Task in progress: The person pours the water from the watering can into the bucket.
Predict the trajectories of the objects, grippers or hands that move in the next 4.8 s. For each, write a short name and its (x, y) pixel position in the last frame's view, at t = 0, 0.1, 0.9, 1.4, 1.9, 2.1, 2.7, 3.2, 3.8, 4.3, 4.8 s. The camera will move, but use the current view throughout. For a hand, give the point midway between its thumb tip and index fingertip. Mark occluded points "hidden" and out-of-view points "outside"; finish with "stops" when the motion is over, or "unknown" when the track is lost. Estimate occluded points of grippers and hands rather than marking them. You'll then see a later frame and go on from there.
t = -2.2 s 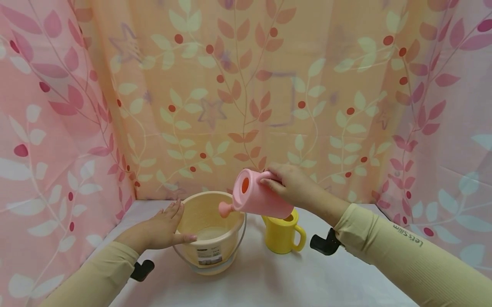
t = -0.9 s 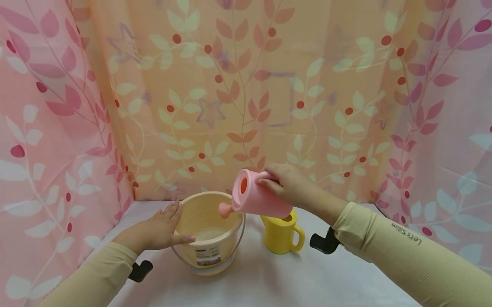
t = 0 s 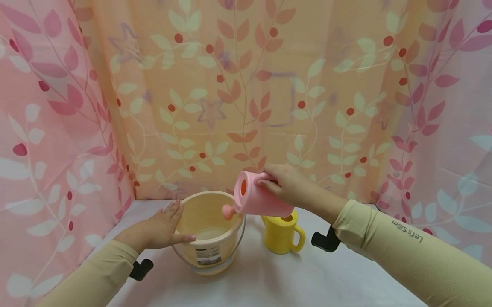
pink watering can: (263, 195) (262, 196) (261, 193) (260, 192) (259, 192) (257, 192) (254, 193) stops
right hand: (260, 187) (259, 187) (258, 184) (254, 182) (253, 182) (249, 182) (243, 183) stops

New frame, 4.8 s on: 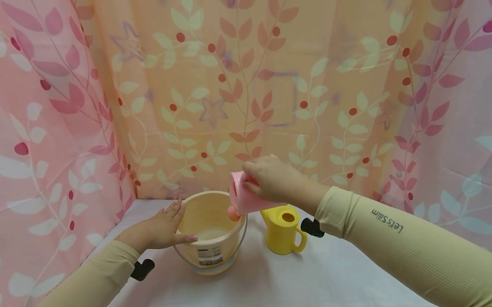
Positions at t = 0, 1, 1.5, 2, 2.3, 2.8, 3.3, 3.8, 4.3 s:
pink watering can: (254, 192) (262, 192) (269, 199) (274, 202) (282, 202) (318, 212) (353, 226) (356, 239) hidden
right hand: (244, 184) (251, 180) (268, 184) (283, 186) (302, 189) (342, 206) (382, 228) (383, 245) unknown

